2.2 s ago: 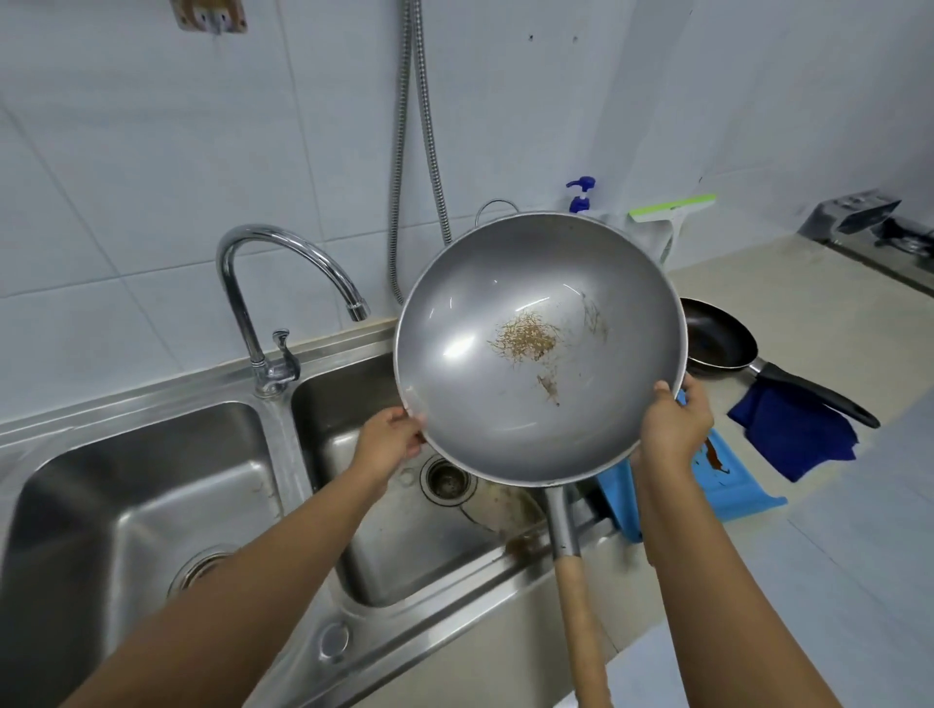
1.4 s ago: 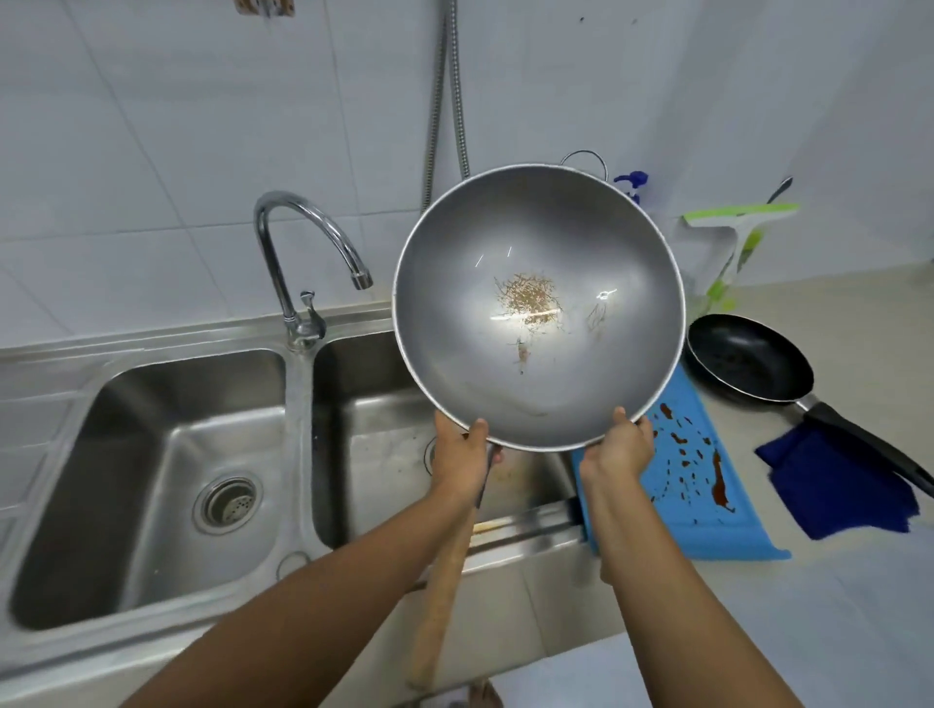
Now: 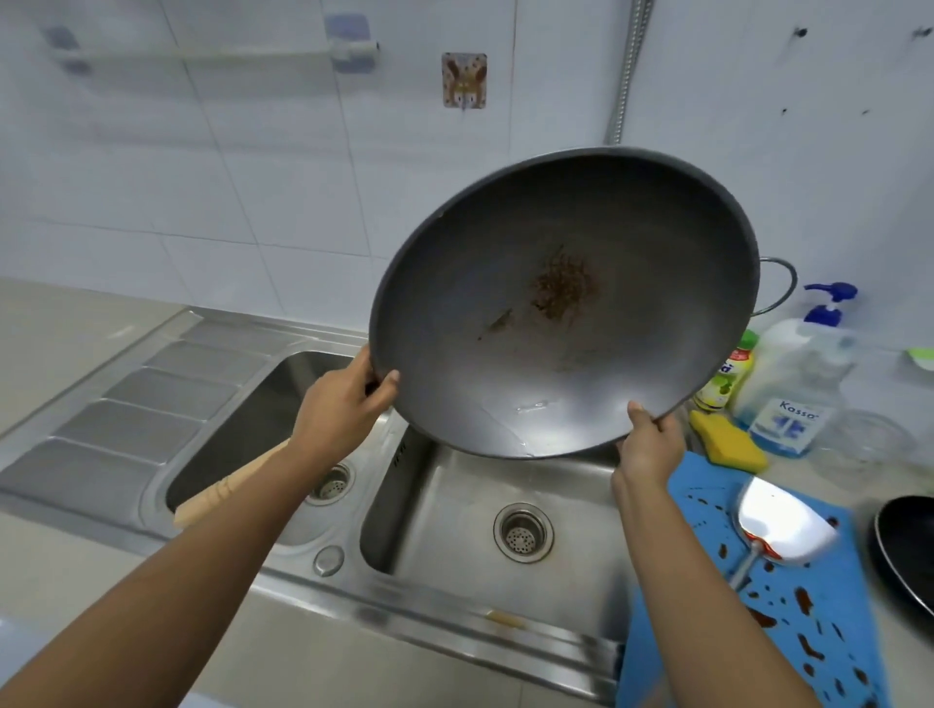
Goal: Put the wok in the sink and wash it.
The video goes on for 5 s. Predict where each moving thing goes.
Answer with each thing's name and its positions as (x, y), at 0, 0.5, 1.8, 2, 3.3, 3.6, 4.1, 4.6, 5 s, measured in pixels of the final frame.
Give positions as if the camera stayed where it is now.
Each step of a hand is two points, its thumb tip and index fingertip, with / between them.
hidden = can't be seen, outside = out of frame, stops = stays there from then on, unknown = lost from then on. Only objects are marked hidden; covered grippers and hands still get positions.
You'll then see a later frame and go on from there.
steel wok with wooden handle: (563, 302) (548, 354) (595, 462) (638, 505) (861, 583) (848, 589) (773, 546) (531, 454) (424, 457)
dark blue cloth: outside outside outside outside outside outside outside (739, 497) (609, 483)
left hand: (393, 372)/(385, 371) (382, 421)/(378, 412) (441, 502)/(448, 514) (479, 536)/(488, 553) (687, 638)/(691, 648) (673, 647)/(681, 655) (608, 636)/(620, 639) (431, 610)/(425, 664) (321, 588)/(321, 631)
right hand: (632, 405)/(636, 403) (623, 445)/(626, 446) (792, 557)/(769, 581) (859, 648)/(849, 618) outside outside outside (702, 494)/(741, 471) (566, 502)/(632, 475)

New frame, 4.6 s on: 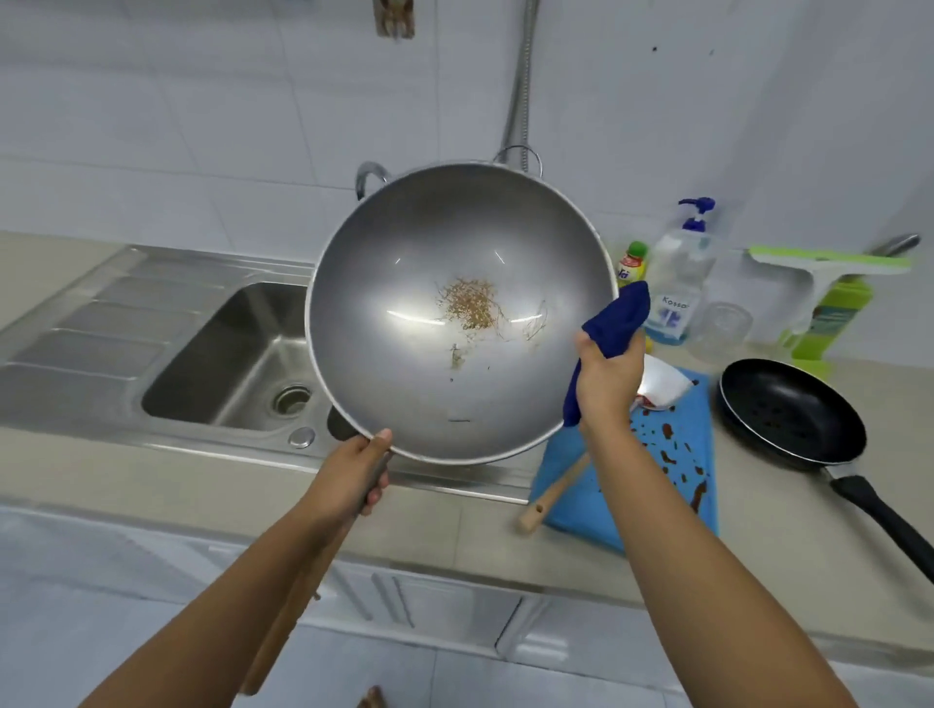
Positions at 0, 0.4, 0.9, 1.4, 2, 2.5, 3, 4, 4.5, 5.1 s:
steel wok with wooden handle: (461, 312) (379, 331) (365, 317) (412, 297) (387, 327) (370, 370) (378, 367) (381, 359) (400, 384) (391, 373)
dark blue cloth: (610, 336) (511, 345) (426, 348) (431, 345) (415, 362) (352, 454) (332, 426) (398, 435) (401, 309) (376, 444)
left hand: (390, 428)/(387, 464) (302, 427)/(304, 457) (274, 415)/(279, 436) (281, 383)/(290, 364) (282, 412)/(286, 431) (286, 446)/(285, 467) (292, 462)/(291, 465) (308, 438)/(303, 440) (314, 457)/(310, 453) (300, 442)/(296, 459)
right hand: (584, 334)/(613, 320) (494, 365)/(543, 340) (454, 390)/(449, 346) (459, 388)/(454, 343) (444, 395)/(444, 359) (402, 479)/(368, 461) (328, 449)/(354, 426) (414, 448)/(403, 440) (402, 356)/(408, 308) (417, 450)/(372, 458)

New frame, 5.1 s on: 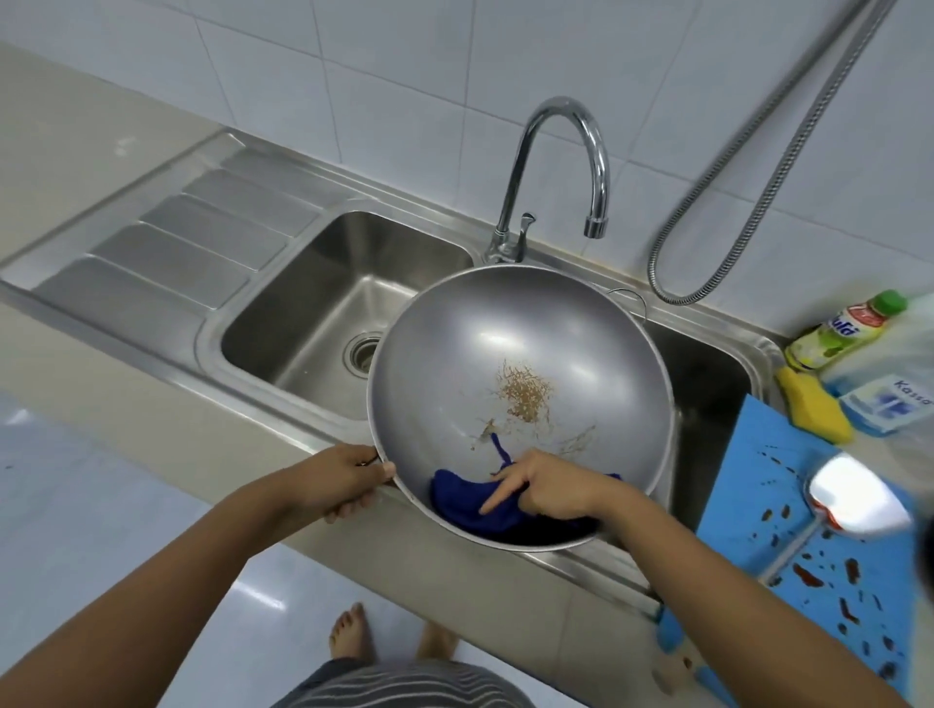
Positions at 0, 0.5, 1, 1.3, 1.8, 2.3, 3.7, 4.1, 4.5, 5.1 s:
steel wok with wooden handle: (520, 406) (517, 402) (513, 401) (510, 402) (507, 394) (505, 386) (503, 372) (505, 370) (506, 376) (513, 375)
dark blue cloth: (489, 502) (416, 312) (390, 320) (518, 285) (442, 426) (584, 332) (444, 465) (458, 448) (583, 418) (497, 464)
left hand: (396, 466)/(388, 488) (394, 462)/(380, 476) (389, 461)/(375, 472) (387, 461)/(372, 471) (391, 468)/(380, 477) (397, 464)/(394, 463) (396, 460)/(392, 465) (401, 451)/(394, 451) (410, 442)/(405, 450) (416, 432)/(412, 429)
right hand: (527, 506)/(474, 506) (428, 341)/(405, 283) (420, 370)/(385, 319) (511, 324)/(524, 260) (435, 469)/(427, 419) (584, 384)/(585, 342) (443, 492)/(444, 478) (446, 466)/(452, 461) (589, 438)/(585, 425) (502, 476)/(488, 462)

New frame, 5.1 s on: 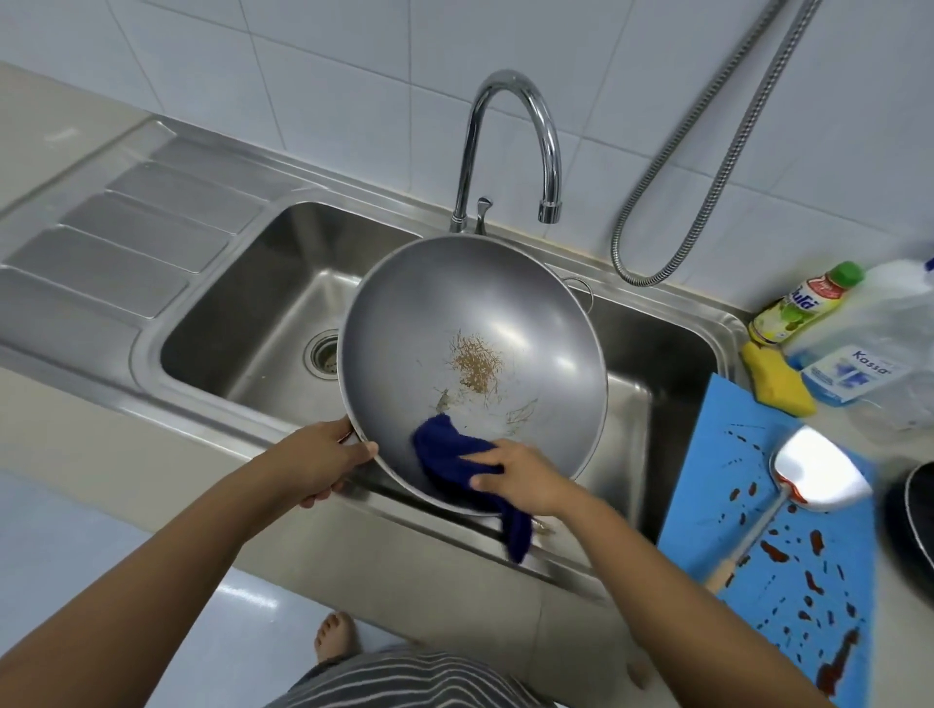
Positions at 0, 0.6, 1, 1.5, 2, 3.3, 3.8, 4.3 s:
dark blue cloth: (463, 466) (449, 319) (497, 402) (393, 273) (489, 263) (379, 420) (356, 446) (405, 253)
left hand: (373, 441)/(370, 438) (372, 444)/(367, 428) (370, 448)/(369, 428) (362, 447)/(359, 436) (360, 448)/(356, 430) (337, 458)/(345, 441) (327, 461)/(334, 454) (323, 462)/(320, 450)
right hand: (468, 478)/(455, 463) (421, 366)/(432, 327) (509, 435)/(495, 407) (407, 338)/(376, 268) (486, 310)/(487, 242) (397, 458)/(364, 430) (358, 466)/(325, 424) (419, 296)/(390, 237)

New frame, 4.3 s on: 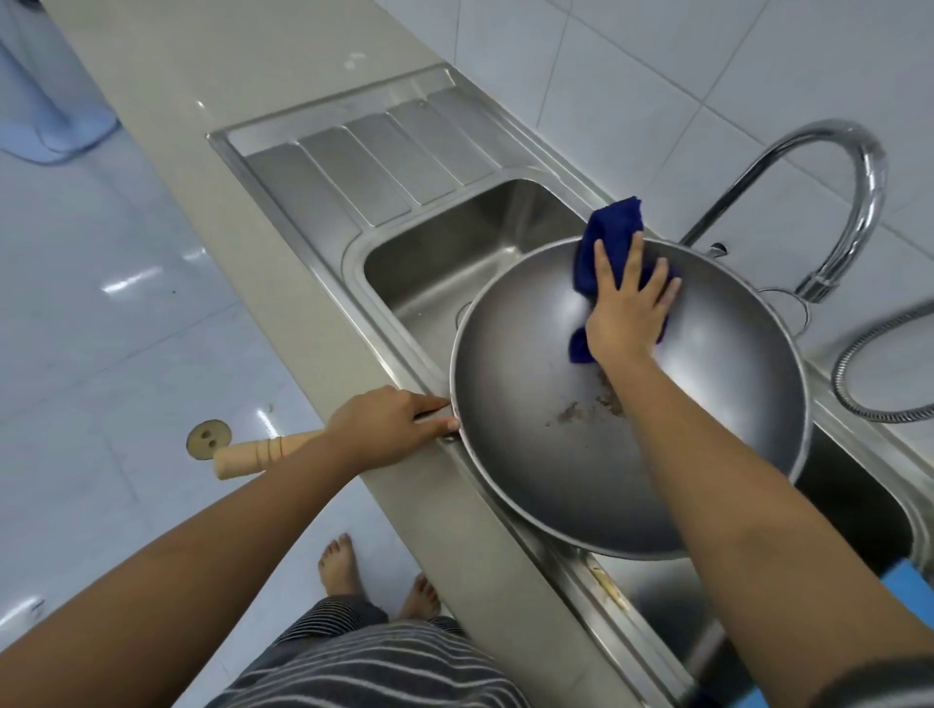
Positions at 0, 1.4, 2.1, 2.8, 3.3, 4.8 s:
steel wok with wooden handle: (630, 397) (617, 418) (622, 422) (632, 428) (632, 430) (639, 432)
dark blue cloth: (613, 263) (571, 434) (713, 438) (527, 326) (597, 278) (537, 450)
left hand: (457, 412)/(453, 400) (465, 422)/(456, 420) (474, 421)/(470, 421) (469, 424)/(469, 398) (478, 430)/(470, 400) (502, 444)/(487, 429)
right hand: (602, 309)/(607, 242) (539, 451)/(553, 422) (714, 475)/(705, 439) (515, 376)/(518, 331) (585, 331)/(594, 262) (532, 483)/(524, 455)

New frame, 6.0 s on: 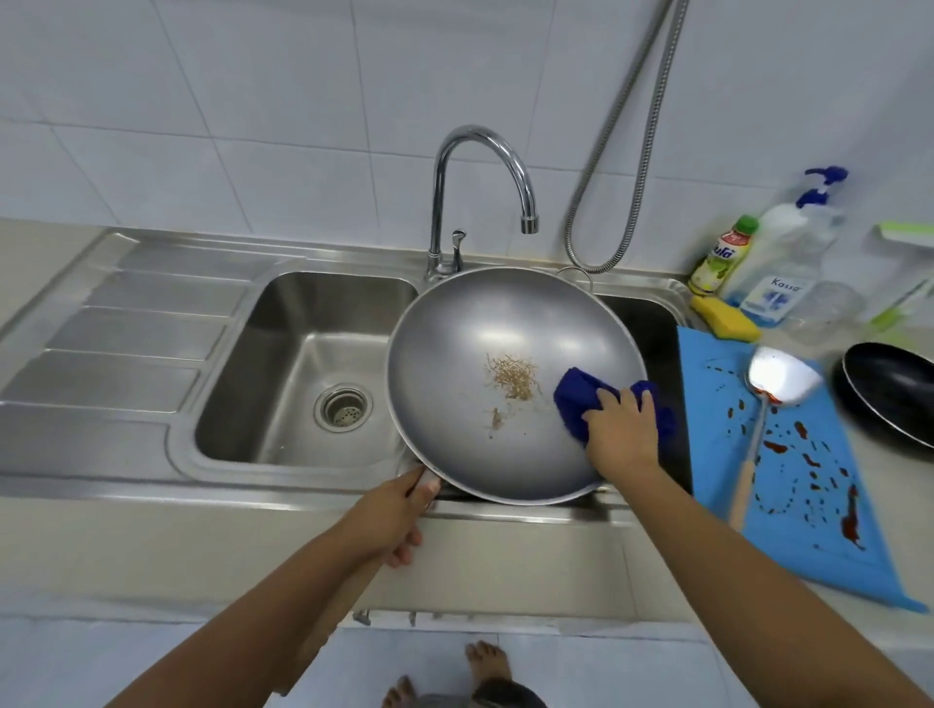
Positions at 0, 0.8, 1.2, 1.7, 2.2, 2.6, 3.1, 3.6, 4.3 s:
steel wok with wooden handle: (517, 385) (510, 385) (541, 391) (762, 349) (846, 327) (912, 330) outside outside outside
dark blue cloth: (595, 404) (522, 463) (583, 478) (790, 479) (932, 494) (926, 511) (921, 539) stops
left hand: (435, 473)/(437, 473) (429, 469)/(439, 483) (463, 489)/(473, 493) (672, 475)/(669, 464) (777, 463)/(752, 428) (832, 467)/(813, 442) (889, 479)/(856, 455) outside outside
right hand: (598, 436)/(592, 430) (517, 479)/(509, 472) (591, 499)/(575, 488) (831, 518)/(800, 489) outside (909, 522)/(898, 495) outside outside outside

